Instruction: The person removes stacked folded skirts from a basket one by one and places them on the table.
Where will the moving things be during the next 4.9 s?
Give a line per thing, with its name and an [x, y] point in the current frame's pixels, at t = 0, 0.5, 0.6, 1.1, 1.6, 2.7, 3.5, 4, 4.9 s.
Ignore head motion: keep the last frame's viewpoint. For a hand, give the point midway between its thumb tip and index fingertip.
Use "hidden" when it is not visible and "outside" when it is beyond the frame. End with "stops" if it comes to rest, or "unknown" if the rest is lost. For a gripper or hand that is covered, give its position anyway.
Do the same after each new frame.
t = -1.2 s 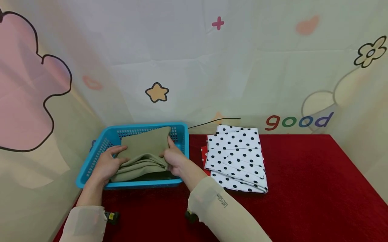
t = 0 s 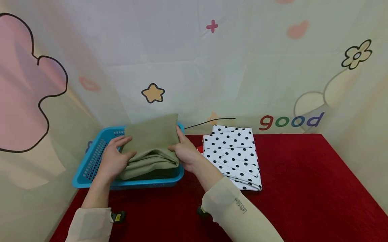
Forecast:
olive green folded skirt: [150, 147] [167, 143] [171, 143] [189, 142] [204, 145] [224, 149] [231, 155] stops
left hand: [140, 142] [154, 139] [157, 138] [174, 137] [187, 139] [209, 147] [214, 150] [214, 153] [214, 154]
right hand: [175, 133] [189, 132] [193, 132] [210, 132] [224, 135] [240, 142] [248, 145] [245, 148] [245, 153]

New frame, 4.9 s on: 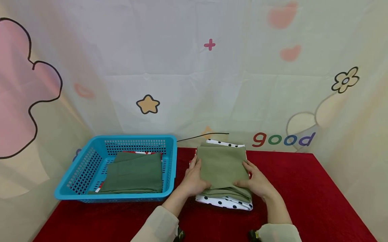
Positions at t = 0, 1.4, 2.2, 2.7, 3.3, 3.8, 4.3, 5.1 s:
left hand: [206, 167] [205, 164] [198, 157] [173, 153] [152, 153] [139, 156] [126, 158] [119, 165]
right hand: [238, 168] [242, 169] [234, 163] [223, 157] [200, 151] [178, 150] [162, 154] [154, 161]

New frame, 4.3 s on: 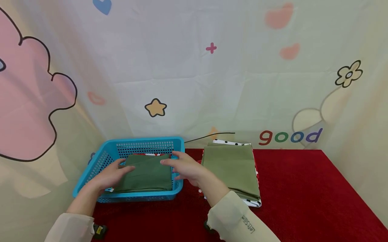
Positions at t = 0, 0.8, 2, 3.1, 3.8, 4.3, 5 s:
dark green folded skirt: [145, 174] [142, 173] [137, 173] [138, 170] [137, 162] [139, 156] [147, 148]
left hand: [137, 159] [130, 166] [127, 166] [132, 159] [131, 154] [131, 148] [139, 144]
right hand: [171, 154] [163, 162] [155, 164] [160, 154] [160, 144] [161, 137] [166, 127]

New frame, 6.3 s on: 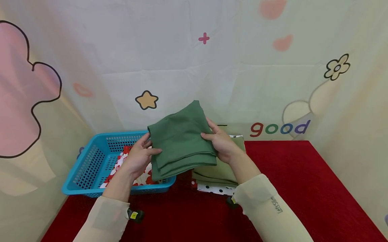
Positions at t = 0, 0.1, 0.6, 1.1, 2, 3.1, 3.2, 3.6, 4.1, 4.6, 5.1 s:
dark green folded skirt: [182, 143] [186, 143] [201, 145] [215, 150] [222, 157] stops
left hand: [163, 137] [165, 137] [181, 136] [195, 139] [205, 146] [202, 147] [202, 147] [200, 146] [184, 146] [156, 147] [134, 154]
right hand: [202, 124] [205, 125] [221, 130] [234, 138] [242, 146] [244, 149] [244, 149] [239, 146] [219, 146] [194, 145] [171, 149]

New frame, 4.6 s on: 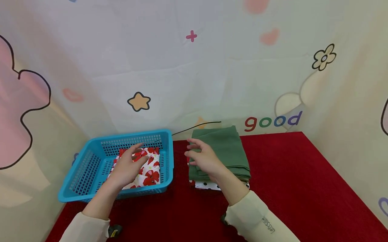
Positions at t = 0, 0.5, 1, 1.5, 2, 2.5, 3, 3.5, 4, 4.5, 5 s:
white skirt with red flowers: [137, 168] [137, 168] [137, 168] [135, 168] [134, 168] [133, 168] [133, 169] [133, 170] [132, 170] [129, 166] [128, 162]
left hand: [151, 147] [130, 156] [122, 163] [126, 175] [127, 179] [126, 174] [125, 175] [127, 172] [126, 169] [125, 163] [123, 158]
right hand: [189, 143] [166, 149] [152, 156] [151, 157] [150, 160] [152, 160] [150, 163] [150, 164] [150, 162] [150, 157] [149, 152]

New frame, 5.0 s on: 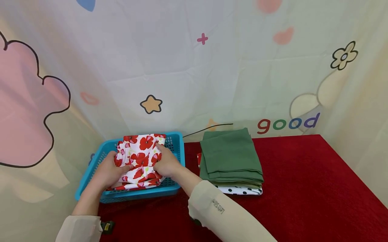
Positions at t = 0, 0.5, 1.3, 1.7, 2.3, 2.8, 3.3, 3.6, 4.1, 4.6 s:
white skirt with red flowers: [139, 161] [143, 155] [163, 149] [176, 148] [197, 146] [212, 147] [225, 150] [228, 151] stops
left hand: [134, 158] [136, 152] [155, 145] [168, 144] [187, 141] [200, 144] [212, 148] [214, 150] [216, 150] [216, 147]
right hand: [160, 152] [163, 147] [183, 141] [196, 141] [214, 139] [228, 138] [240, 140] [242, 142] [244, 143] [245, 145]

